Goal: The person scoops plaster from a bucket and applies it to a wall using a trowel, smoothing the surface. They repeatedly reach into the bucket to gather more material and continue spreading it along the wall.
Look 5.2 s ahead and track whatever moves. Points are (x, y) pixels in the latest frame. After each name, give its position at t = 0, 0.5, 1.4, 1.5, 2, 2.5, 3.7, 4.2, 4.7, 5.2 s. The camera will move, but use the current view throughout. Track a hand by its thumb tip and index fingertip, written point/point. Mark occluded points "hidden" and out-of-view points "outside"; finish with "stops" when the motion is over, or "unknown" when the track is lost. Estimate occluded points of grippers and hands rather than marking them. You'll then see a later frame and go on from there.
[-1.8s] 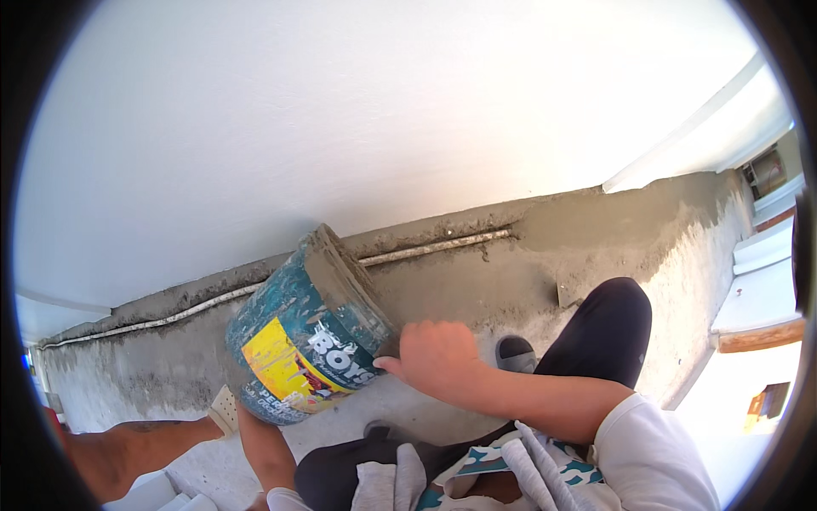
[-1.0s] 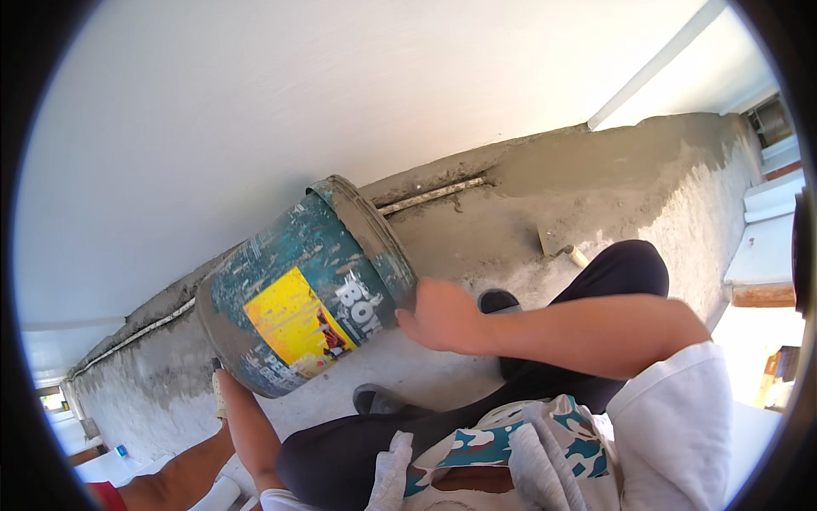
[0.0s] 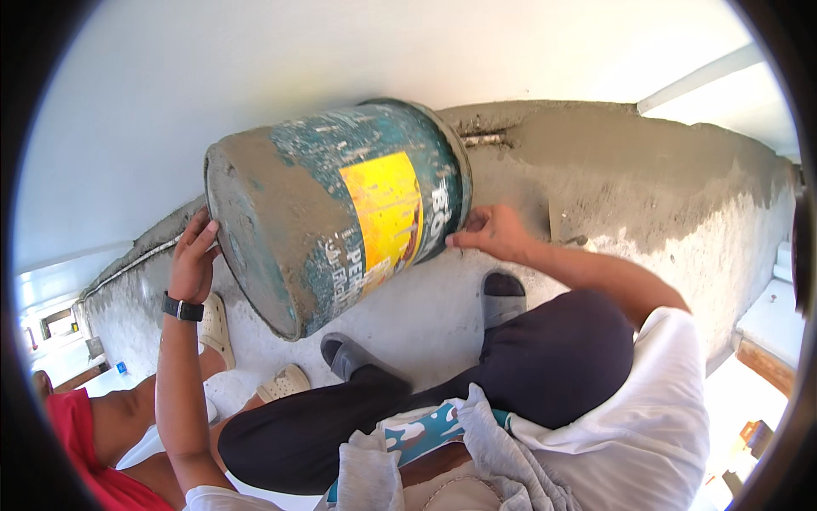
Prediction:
teal bucket with yellow label: (332, 211) (328, 198) (436, 136) (459, 141) (479, 125) (507, 147) (499, 138) (503, 146) (507, 157) (508, 156)
left hand: (208, 224)/(212, 204) (217, 201)/(209, 177) (316, 106)/(302, 110) (345, 104)/(326, 96) (398, 75)/(389, 67) (413, 77)/(425, 63) (402, 55)/(426, 58) (392, 51)/(412, 57) (397, 43)/(423, 59) (377, 39)/(407, 50)
right hand: (452, 245)/(473, 236) (472, 180)/(479, 176) (545, 199)/(532, 182) (551, 208)/(535, 190) (562, 211)/(554, 205) (566, 223)/(557, 218) (559, 230)/(550, 224) (561, 236)/(555, 226) (560, 243)/(554, 234) (566, 238)/(562, 229)

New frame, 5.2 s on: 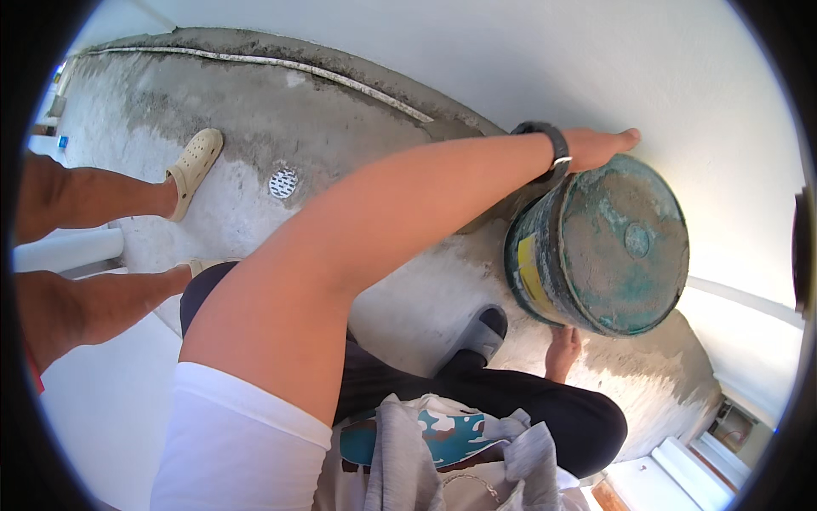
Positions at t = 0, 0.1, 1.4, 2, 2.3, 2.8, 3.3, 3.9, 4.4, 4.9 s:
teal bucket with yellow label: (599, 247) (599, 247) (636, 253) (631, 254) (600, 230) (591, 227) (594, 216) (587, 210) (583, 205) (583, 195)
left hand: (651, 137)/(625, 136) (651, 142)/(623, 141) (707, 104)/(674, 110) (689, 108)/(657, 102) (638, 109)/(610, 124) (633, 113)/(609, 118) (623, 99)/(597, 108) (616, 90)/(589, 94) (608, 86)/(584, 97) (601, 75)/(573, 90)
right hand: (568, 323)/(568, 315) (570, 324)/(569, 314) (580, 321)/(586, 312) (576, 315)/(582, 306) (571, 313)/(574, 304) (570, 310)/(570, 301) (573, 302)/(569, 296) (567, 297)/(563, 293) (562, 294)/(561, 288) (563, 289)/(558, 284)

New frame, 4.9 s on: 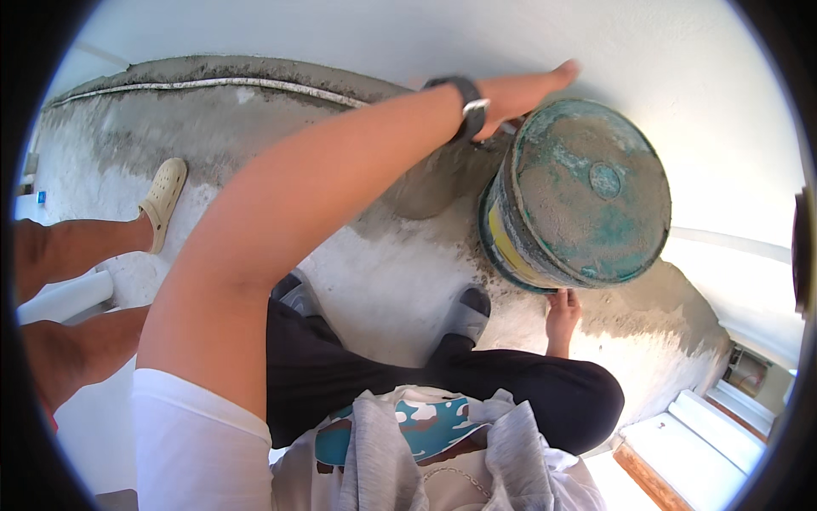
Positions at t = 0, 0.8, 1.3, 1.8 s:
teal bucket with yellow label: (576, 197) (629, 234) (639, 369) (622, 401)
left hand: (593, 68)/(554, 82) (537, 74)/(542, 137) (457, 128)/(428, 124) (314, 83)/(278, 91)
right hand: (563, 289)/(558, 284) (688, 332)/(690, 329) (662, 395)/(673, 400) (633, 399)/(643, 407)

